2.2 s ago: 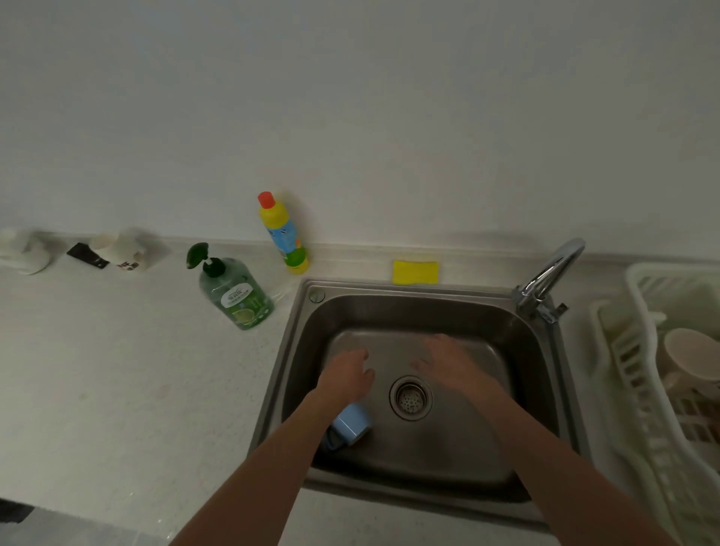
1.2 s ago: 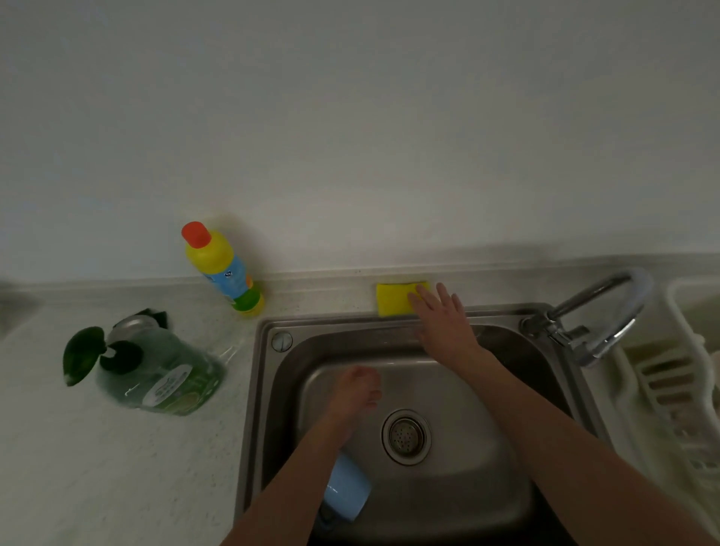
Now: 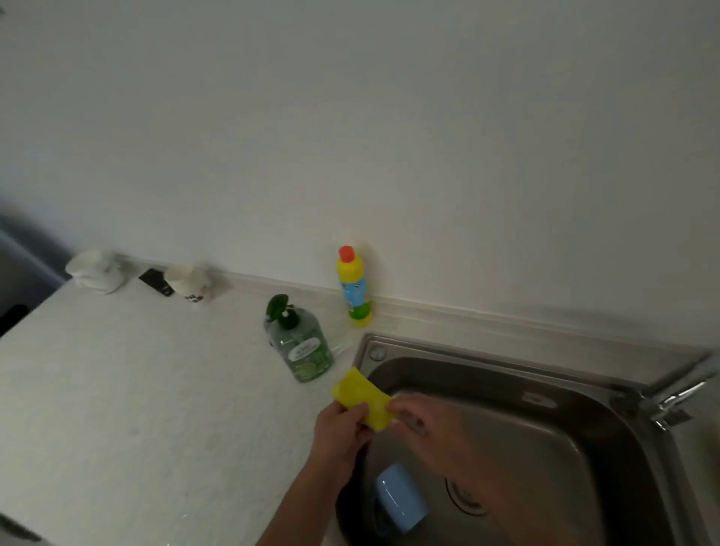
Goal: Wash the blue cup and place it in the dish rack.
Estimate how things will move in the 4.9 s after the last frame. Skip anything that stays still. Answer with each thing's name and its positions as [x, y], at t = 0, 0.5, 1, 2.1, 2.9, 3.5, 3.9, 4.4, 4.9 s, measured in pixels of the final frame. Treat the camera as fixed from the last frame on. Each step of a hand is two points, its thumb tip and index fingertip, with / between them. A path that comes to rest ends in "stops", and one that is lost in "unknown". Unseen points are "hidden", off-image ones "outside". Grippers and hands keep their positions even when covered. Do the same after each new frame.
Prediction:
yellow sponge: [362, 399] [284, 355] [277, 331] [280, 330] [279, 334] [278, 337] [275, 334] [313, 379] [414, 459]
left hand: [366, 411]/[370, 404] [271, 361]/[273, 347] [269, 340]/[275, 322] [265, 341]/[274, 323] [261, 342]/[269, 322] [263, 345]/[268, 324] [257, 343]/[264, 322] [289, 390]/[294, 371] [394, 467]/[394, 465]
right hand: [389, 422]/[385, 408] [284, 328]/[287, 309] [272, 298]/[274, 296] [273, 299]/[276, 292] [273, 302]/[278, 292] [274, 305]/[277, 295] [267, 295]/[278, 283] [296, 363]/[294, 371] [405, 460]/[408, 459]

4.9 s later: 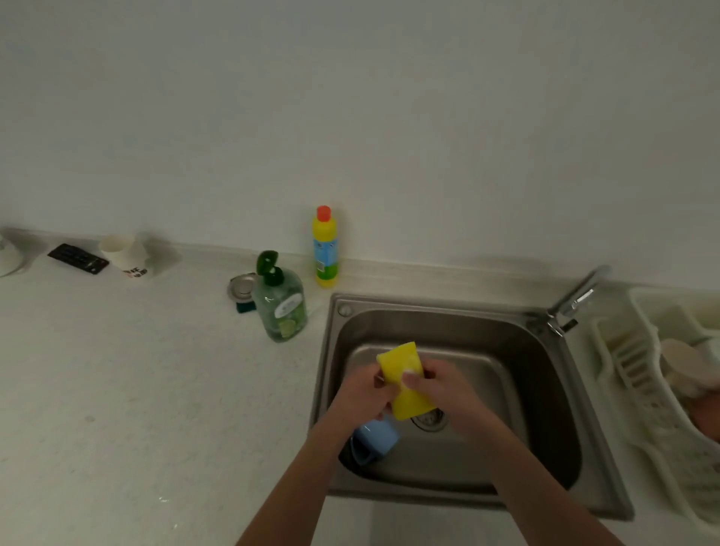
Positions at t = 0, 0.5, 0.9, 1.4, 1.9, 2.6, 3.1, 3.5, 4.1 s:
yellow sponge: [406, 381] [461, 416] [444, 436] [429, 445] [448, 440] [474, 423] [485, 412] [501, 407] [512, 399]
blue cup: [377, 436] [377, 436] [377, 436] [379, 424] [402, 406] [451, 410] [476, 394] [490, 390] [482, 383]
left hand: [396, 385]/[395, 385] [399, 437]/[394, 434] [377, 464]/[370, 462] [375, 471]/[367, 451] [401, 425]/[397, 427] [448, 426]/[439, 430] [465, 412]/[459, 410] [481, 408]/[470, 398] [480, 400]/[467, 384]
right hand: [405, 378]/[406, 378] [459, 416]/[459, 403] [444, 430]/[443, 423] [428, 442]/[432, 434] [451, 444]/[457, 432] [469, 435]/[463, 417] [481, 425]/[469, 402] [500, 416]/[485, 398] [507, 384]/[494, 385]

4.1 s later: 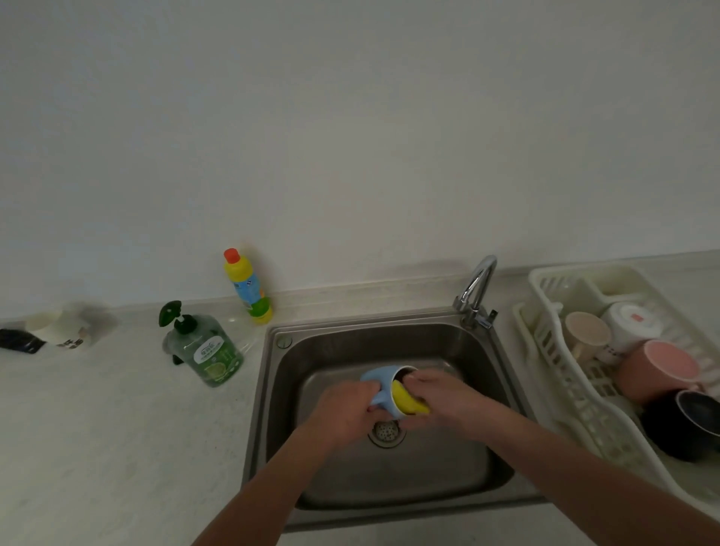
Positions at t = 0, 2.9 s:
left hand: [387, 407]/[379, 393] [382, 414]/[379, 411]

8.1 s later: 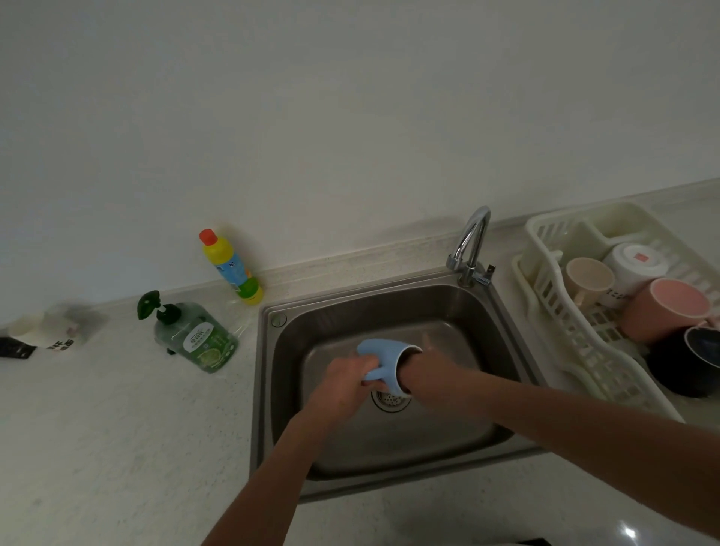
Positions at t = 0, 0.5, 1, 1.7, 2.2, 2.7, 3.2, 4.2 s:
blue cup: [388, 365] [382, 362] [380, 371] [377, 364] [377, 373] [374, 367] [377, 371] [369, 359]
left hand: [378, 373]/[376, 371] [376, 377]/[372, 377] [378, 386]/[376, 388] [368, 379]/[367, 377] [368, 390]/[363, 384] [366, 380]/[361, 376] [371, 385]/[363, 378] [360, 370]/[355, 365]

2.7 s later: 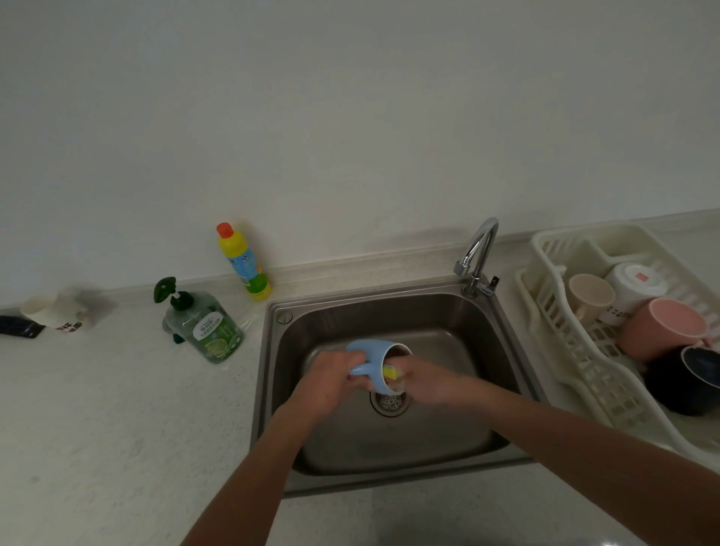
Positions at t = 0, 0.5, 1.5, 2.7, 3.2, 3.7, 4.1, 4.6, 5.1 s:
yellow sponge: [390, 373] [397, 384] [391, 378] [385, 368] [388, 363] [395, 367] [404, 359] [411, 363] [386, 319]
blue cup: [378, 365] [381, 369] [373, 357] [362, 347] [369, 348] [371, 349] [382, 352] [392, 355] [370, 348]
left hand: [370, 377]/[366, 373] [374, 382]/[367, 375] [364, 367]/[360, 362] [362, 359]/[353, 353] [363, 365]/[359, 362] [366, 360]/[363, 356] [375, 365]/[370, 367] [384, 370]/[378, 374] [362, 367]/[351, 366]
right hand: [390, 382]/[380, 370] [402, 386]/[393, 372] [402, 382]/[386, 378] [391, 368]/[378, 362] [388, 369]/[380, 360] [400, 372]/[383, 363] [388, 368]/[387, 358] [394, 358]/[393, 357] [395, 329]/[380, 301]

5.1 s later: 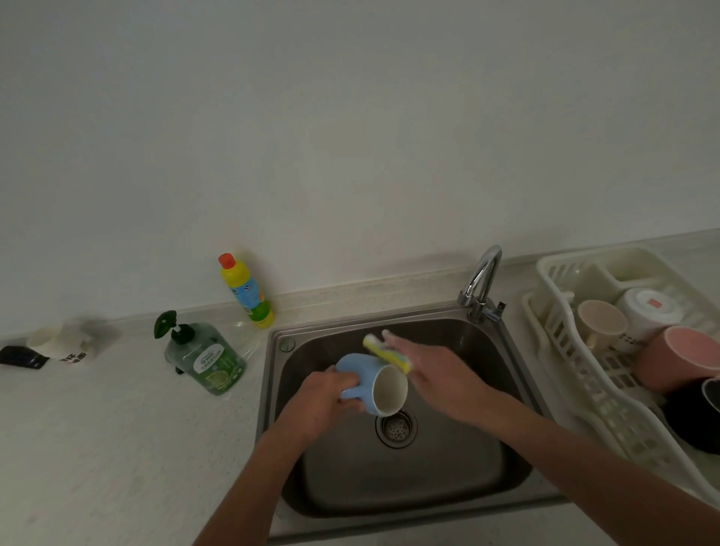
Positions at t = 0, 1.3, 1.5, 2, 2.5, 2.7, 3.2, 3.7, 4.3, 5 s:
yellow sponge: [388, 355] [400, 361] [398, 362] [396, 380] [408, 354] [392, 377] [406, 353] [395, 356] [407, 378] [401, 362]
blue cup: [372, 383] [400, 392] [397, 389] [379, 370] [388, 373] [378, 364] [375, 363] [379, 371] [376, 367] [389, 385]
left hand: [363, 404]/[353, 402] [394, 387]/[380, 378] [389, 396]/[398, 399] [366, 380]/[377, 380] [366, 369]/[376, 369] [368, 373]/[373, 367] [359, 377]/[363, 364] [361, 377]/[370, 374] [360, 371]/[366, 370] [372, 388]/[378, 381]
right hand: [397, 365]/[381, 335] [400, 385]/[385, 342] [397, 407]/[384, 352] [404, 404]/[388, 362] [393, 374]/[391, 326] [387, 405]/[376, 357] [387, 376]/[388, 331] [383, 374]/[379, 327] [391, 402]/[386, 350] [389, 380]/[385, 331]

